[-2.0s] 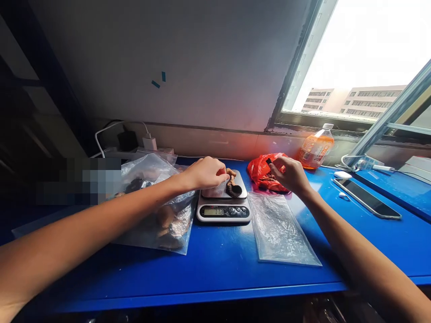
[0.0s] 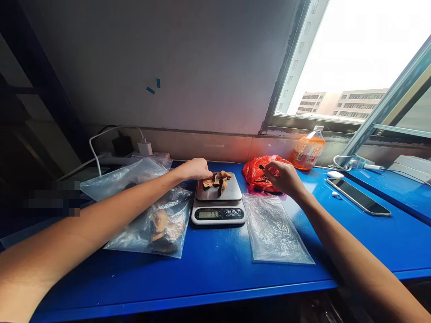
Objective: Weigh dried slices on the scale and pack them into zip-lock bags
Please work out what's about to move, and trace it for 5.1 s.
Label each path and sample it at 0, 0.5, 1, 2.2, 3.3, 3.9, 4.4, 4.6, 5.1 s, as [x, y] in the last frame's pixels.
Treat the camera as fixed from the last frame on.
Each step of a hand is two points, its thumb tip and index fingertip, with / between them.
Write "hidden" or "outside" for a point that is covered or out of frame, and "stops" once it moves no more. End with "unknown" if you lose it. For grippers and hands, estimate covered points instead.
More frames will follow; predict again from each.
clear zip-lock bag: [275, 230] [275, 230] [275, 230] [275, 230] [281, 227] [238, 221] [210, 265] [208, 269] [219, 290]
dark dried slice: [262, 167] [230, 175] [240, 176] hidden hidden hidden hidden hidden hidden
left hand: [212, 177]/[206, 181] [224, 170]/[221, 171] [202, 182]/[201, 178] [183, 190]/[188, 183] [160, 184]/[163, 175] [233, 204]/[242, 192] [224, 215]/[225, 221] [227, 221]/[227, 229] [239, 229]/[234, 236]
right hand: [265, 171]/[266, 174] [238, 183]/[239, 186] [244, 178]/[246, 175] [265, 195]/[261, 195] [261, 193]/[258, 200] [253, 193]/[251, 200] [226, 219]/[233, 216] [231, 222]/[235, 230] [237, 234]/[247, 239]

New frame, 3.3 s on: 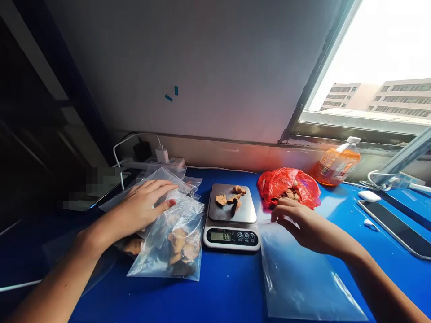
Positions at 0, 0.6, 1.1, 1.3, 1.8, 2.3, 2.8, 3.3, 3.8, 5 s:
clear zip-lock bag: [303, 274] [255, 267] [224, 312] [221, 318] outside outside [206, 280] [180, 212] [177, 211] [167, 224]
small bunch of dried slices: [231, 199] [231, 199] [231, 199] [231, 199] [231, 199] [231, 199] [231, 199] [231, 199] [233, 197] [238, 190]
left hand: [175, 201]/[178, 187] [249, 238]/[260, 225] [238, 244]/[239, 251] [242, 254]/[241, 262] [255, 269]/[249, 273] outside outside [207, 210]/[195, 155] [205, 211]/[193, 166] [211, 217]/[206, 184]
right hand: [279, 220]/[275, 227] [272, 224]/[268, 229] [241, 254]/[248, 247] [246, 261]/[249, 266] [252, 272]/[262, 276] [278, 298]/[278, 306] outside/[222, 254] [239, 215]/[245, 182] [226, 204]/[227, 201] [231, 190]/[233, 188]

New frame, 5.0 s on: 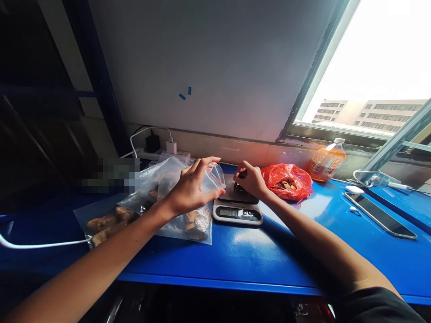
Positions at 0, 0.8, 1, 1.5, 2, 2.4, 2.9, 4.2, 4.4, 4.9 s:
clear zip-lock bag: [192, 184] [192, 186] [189, 181] [189, 185] [195, 183] [193, 182] [212, 200] [233, 195] [233, 200] [242, 220]
small bunch of dried slices: [241, 178] [229, 167] [223, 157] hidden hidden hidden [215, 203] [230, 219] [232, 223] [244, 240]
left hand: [222, 191]/[219, 162] [228, 193]/[214, 155] [224, 187]/[205, 148] [228, 187]/[208, 152] [227, 189]/[209, 155] [226, 187]/[208, 155] [209, 163]/[207, 160] [212, 173]/[213, 182] [211, 177]/[211, 189] [223, 187]/[227, 188]
right hand: [236, 176]/[237, 174] [217, 162]/[225, 160] [200, 154]/[215, 158] [204, 156]/[213, 157] [245, 188]/[246, 192] [225, 176]/[218, 175] [242, 170]/[246, 176] [257, 166]/[259, 166] [256, 169]/[257, 170] [231, 187]/[229, 184]

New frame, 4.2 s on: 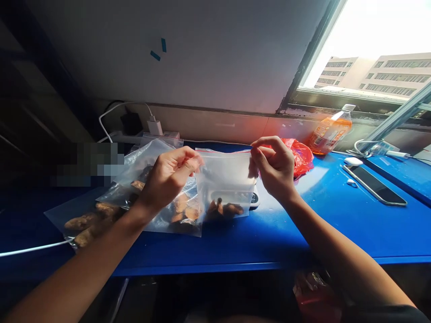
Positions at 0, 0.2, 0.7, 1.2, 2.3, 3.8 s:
clear zip-lock bag: [226, 184] [226, 189] [237, 214] [237, 215] [192, 163] [173, 194]
small bunch of dried slices: [224, 209] [226, 215] [239, 229] [238, 230] [197, 190] hidden
left hand: [200, 160]/[202, 169] [199, 166]/[200, 180] [214, 176]/[219, 176] [212, 175]/[214, 177] [156, 131]/[164, 136] [191, 192]/[194, 175]
right hand: [253, 148]/[256, 148] [252, 152]/[253, 152] [224, 175]/[222, 171] [220, 172]/[218, 174] [218, 167]/[220, 151] [249, 192]/[242, 189]

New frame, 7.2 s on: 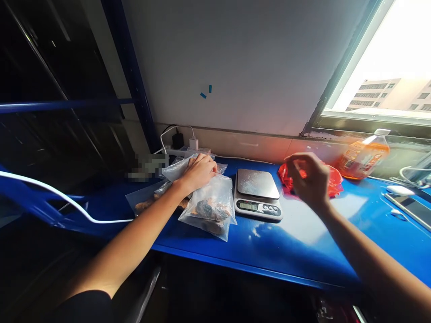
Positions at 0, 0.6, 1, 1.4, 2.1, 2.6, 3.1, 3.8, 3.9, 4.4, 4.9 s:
clear zip-lock bag: [211, 199] [224, 223] [223, 228] [223, 225] [226, 223] [222, 230] [232, 233] [249, 225] [251, 227] [248, 227] [241, 241]
small bunch of dried slices: [212, 211] [213, 236] [207, 243] [208, 240] [210, 238] [208, 244] [221, 249] [249, 249] [249, 252] [245, 253] [234, 266]
left hand: [215, 174]/[215, 176] [241, 186]/[241, 189] [241, 189]/[241, 192] [241, 190]/[243, 191] [243, 187]/[244, 191] [244, 191]/[242, 193] [243, 190]/[243, 193] [241, 184]/[235, 184] [240, 187]/[236, 186] [232, 185]/[230, 185] [233, 188]/[231, 185]
right hand: [284, 165]/[279, 163] [245, 185]/[246, 184] [249, 191]/[250, 186] [246, 194]/[253, 202] [247, 192]/[252, 202] [247, 192]/[253, 202] [250, 181]/[249, 187] [249, 184]/[260, 192] [249, 185]/[267, 194] [255, 185]/[271, 194] [272, 193]/[266, 198]

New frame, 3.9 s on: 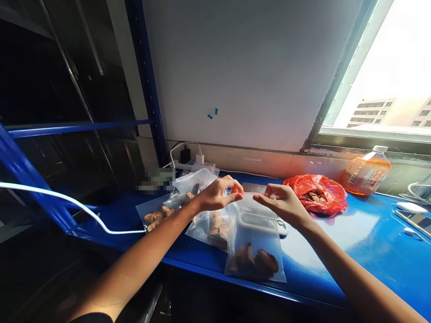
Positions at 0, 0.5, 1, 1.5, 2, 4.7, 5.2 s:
clear zip-lock bag: [256, 237] [252, 236] [247, 249] [254, 245] [249, 248] [333, 175] [345, 166]
small bunch of dried slices: [255, 262] [250, 262] [240, 275] [250, 274] [240, 274] [316, 188] hidden
left hand: [245, 198]/[241, 197] [237, 196]/[235, 196] [238, 199]/[236, 196] [236, 202]/[241, 201] [239, 203]/[241, 200] [302, 172]/[297, 174] [295, 176]/[291, 183]
right hand: [253, 196]/[271, 205] [259, 196]/[274, 205] [274, 203]/[269, 209] [279, 201]/[271, 201] [275, 212]/[263, 202] [340, 158]/[345, 167] [386, 154]/[371, 164]

